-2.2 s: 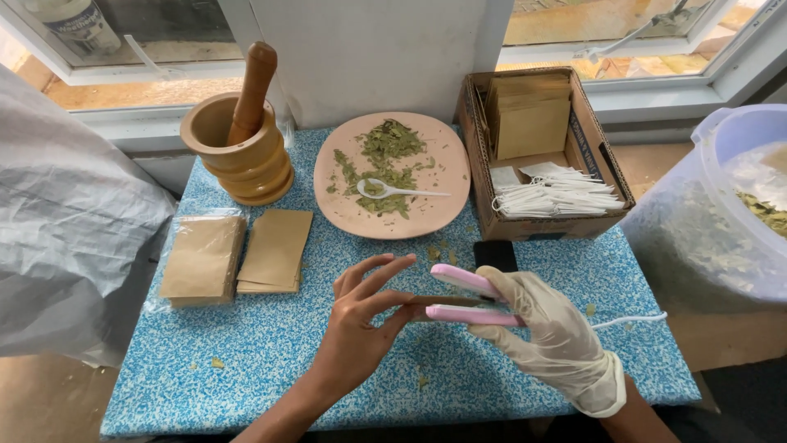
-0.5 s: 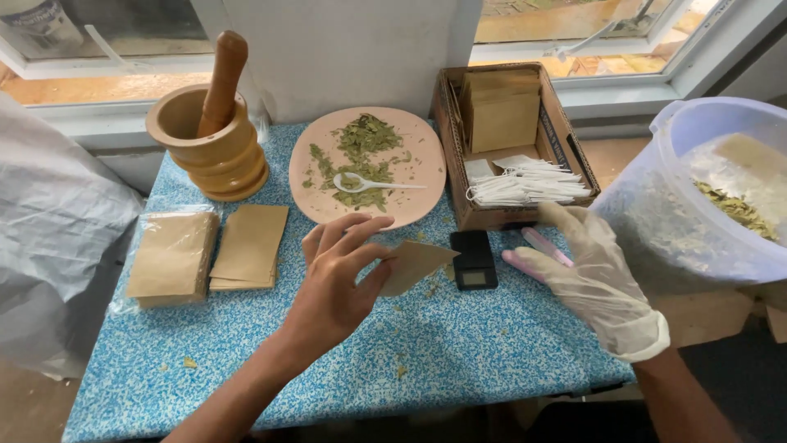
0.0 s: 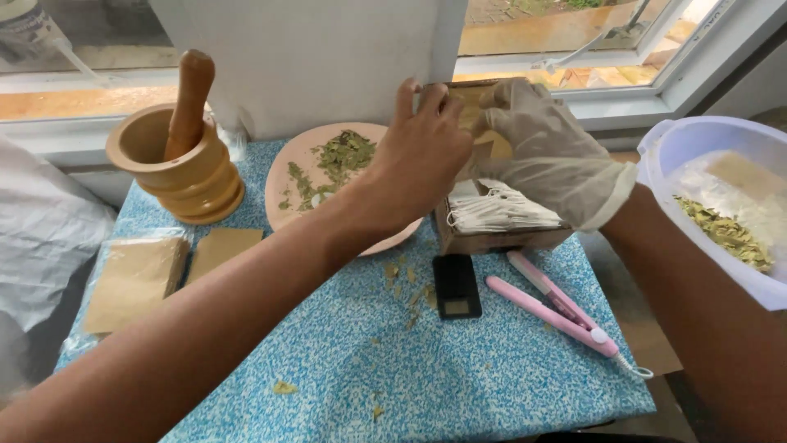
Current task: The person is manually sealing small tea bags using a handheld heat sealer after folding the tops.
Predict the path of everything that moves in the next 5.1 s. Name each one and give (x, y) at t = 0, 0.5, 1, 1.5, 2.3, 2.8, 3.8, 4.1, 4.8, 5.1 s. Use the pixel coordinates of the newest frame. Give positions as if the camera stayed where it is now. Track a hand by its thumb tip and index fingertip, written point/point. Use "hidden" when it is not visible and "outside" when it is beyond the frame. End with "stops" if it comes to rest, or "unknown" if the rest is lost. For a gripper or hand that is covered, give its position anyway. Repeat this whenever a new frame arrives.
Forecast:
brown paper pouch: (484, 129) (518, 124) (512, 139) (508, 144) (490, 140) (492, 137) stops
left hand: (441, 148)/(465, 134) (486, 110)/(503, 109) (488, 136)/(507, 123) (484, 135)/(495, 126) (466, 120)/(469, 123) (471, 116)/(472, 114) (466, 136)/(466, 118) (465, 161)/(465, 156) (473, 174)/(467, 178) (474, 175)/(473, 183)
right hand: (469, 168)/(476, 141) (534, 122)/(532, 112) (519, 119)/(514, 117) (520, 111)/(520, 116) (489, 164)/(502, 150) (471, 177)/(486, 164) (488, 178)/(499, 171) (480, 183)/(489, 174) (478, 195)/(485, 184) (483, 197)/(489, 185)

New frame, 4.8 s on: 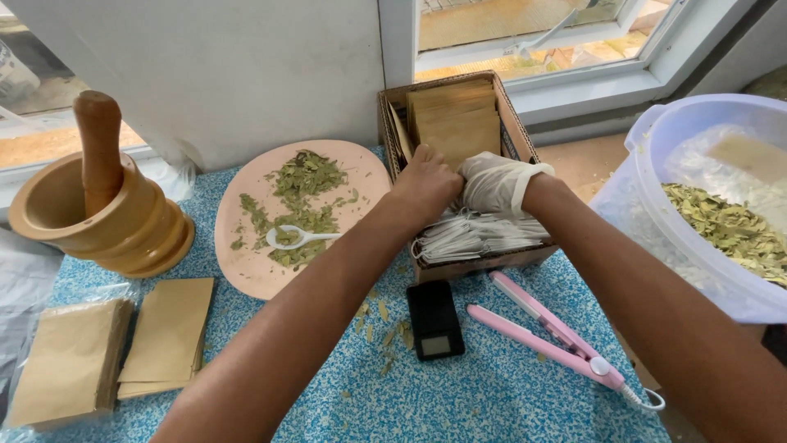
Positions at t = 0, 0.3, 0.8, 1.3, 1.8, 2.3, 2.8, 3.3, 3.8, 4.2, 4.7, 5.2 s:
white tea bag: (437, 206) (439, 205) (442, 203) (446, 188) (440, 162) (397, 214) (350, 390) (341, 412) (347, 425) (332, 425) (332, 433) (340, 439)
left hand: (447, 191)/(441, 196) (449, 192)/(449, 200) (437, 172)/(444, 180) (432, 169)/(434, 175) (442, 146)/(428, 158) (400, 216)/(393, 213) (337, 385)/(351, 368) (332, 406)/(340, 394) (344, 412)/(347, 408) (339, 421)/(336, 415) (345, 426)/(341, 421) (353, 439)/(343, 435)
right hand: (455, 214)/(463, 200) (460, 218)/(467, 201) (464, 229)/(466, 208) (455, 221)/(463, 201) (458, 149)/(466, 139) (424, 210)/(431, 200) (384, 370)/(379, 368) (370, 416)/(356, 387) (368, 411)/(353, 395) (358, 432)/(344, 397) outside/(337, 418) outside/(339, 428)

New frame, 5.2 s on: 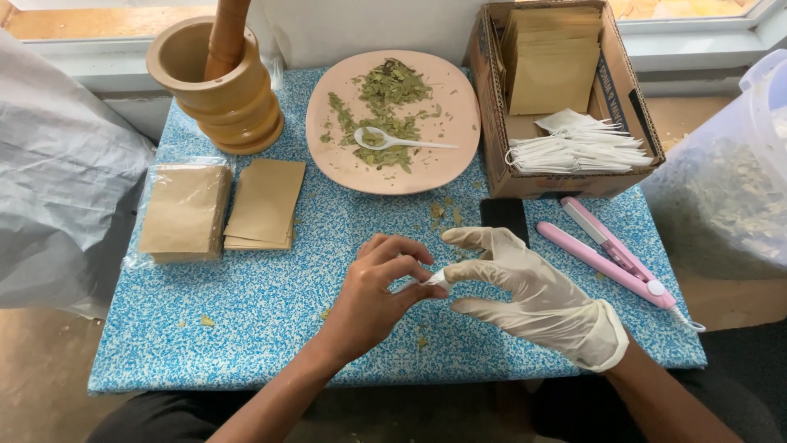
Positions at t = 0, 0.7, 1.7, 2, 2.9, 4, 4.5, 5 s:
white tea bag: (437, 281) (443, 280) (442, 280) (430, 284) (447, 295) (456, 287) (446, 276) (442, 280)
left hand: (441, 288)/(433, 283) (434, 285)/(433, 283) (430, 281)/(432, 279) (442, 292)/(440, 275) (430, 272)/(436, 270) (438, 278)/(440, 249) (429, 271)/(432, 271) (433, 273)/(433, 255)
right hand: (448, 303)/(436, 273) (447, 291)/(442, 279) (450, 284)/(447, 264) (451, 284)/(446, 277) (459, 283)/(447, 267) (455, 270)/(445, 257) (456, 269)/(451, 251) (449, 272)/(447, 261)

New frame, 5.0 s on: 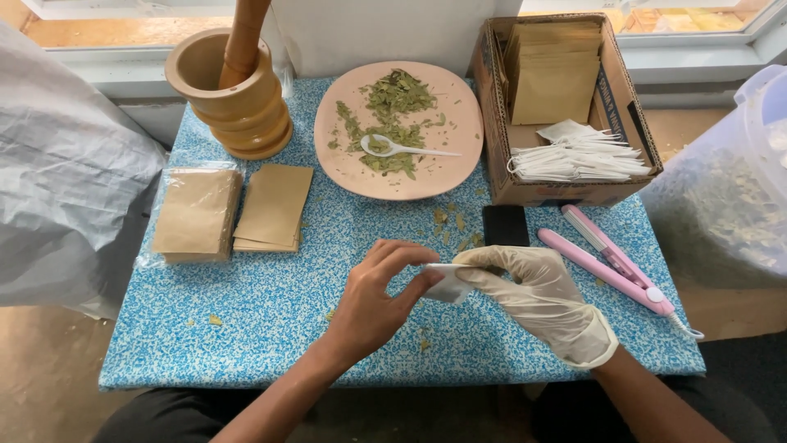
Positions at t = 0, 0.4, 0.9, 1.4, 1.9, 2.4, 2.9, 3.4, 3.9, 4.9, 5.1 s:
pink handheld heat sealer: (606, 265) (606, 265) (606, 265) (606, 265) (606, 265) (606, 265) (601, 259) (593, 263) (513, 261) (480, 264) (480, 265)
white tea bag: (445, 282) (448, 279) (448, 279) (449, 278) (446, 281) (443, 264) (439, 258) (437, 256) (436, 261) (435, 274) (436, 276)
left hand: (437, 275)/(437, 257) (432, 271)/(437, 264) (430, 269)/(436, 264) (433, 269)/(434, 254) (429, 269)/(434, 265) (422, 264)/(425, 264) (418, 266)/(420, 252) (418, 263)/(418, 252) (417, 266)/(420, 256) (420, 273)/(424, 255) (420, 274)/(424, 256)
right hand: (452, 274)/(450, 263) (456, 266)/(456, 257) (457, 265)/(456, 256) (456, 265)/(455, 255) (454, 267)/(454, 256) (463, 291)/(465, 256) (563, 272)/(600, 236) (564, 273)/(573, 246) (500, 285)/(498, 240) (469, 288)/(465, 248) (469, 287)/(466, 247)

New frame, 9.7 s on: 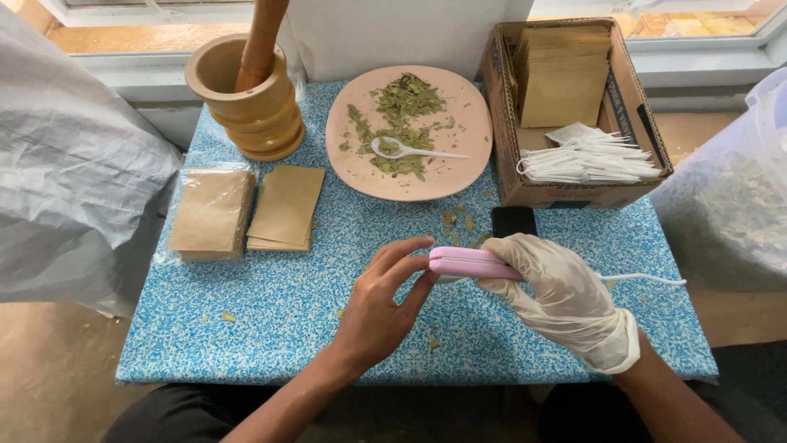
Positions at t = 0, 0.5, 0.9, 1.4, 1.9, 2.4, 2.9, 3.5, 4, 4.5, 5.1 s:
pink handheld heat sealer: (496, 265) (494, 263) (492, 262) (491, 263) (492, 263) (492, 262) (491, 263) (491, 261) (491, 264) (529, 260) (606, 259)
white tea bag: (451, 278) (450, 276) (449, 276) (447, 275) (448, 276) (449, 275) (448, 276) (449, 274) (448, 277) (439, 256) (433, 248)
left hand: (436, 277)/(440, 261) (433, 276)/(438, 256) (428, 272)/(439, 263) (428, 273)/(439, 262) (428, 272)/(439, 260) (428, 272)/(439, 258) (429, 272)/(439, 259) (431, 266)/(441, 254) (428, 268)/(438, 259) (418, 265)/(419, 255) (412, 257)/(412, 248)
right hand: (481, 282)/(484, 250) (480, 278)/(480, 252) (478, 276)/(477, 251) (477, 274)/(478, 248) (476, 276)/(478, 248) (475, 276)/(478, 247) (477, 276)/(478, 247) (478, 274)/(480, 247) (477, 276)/(479, 248) (513, 280)/(515, 252) (587, 271)/(611, 244)

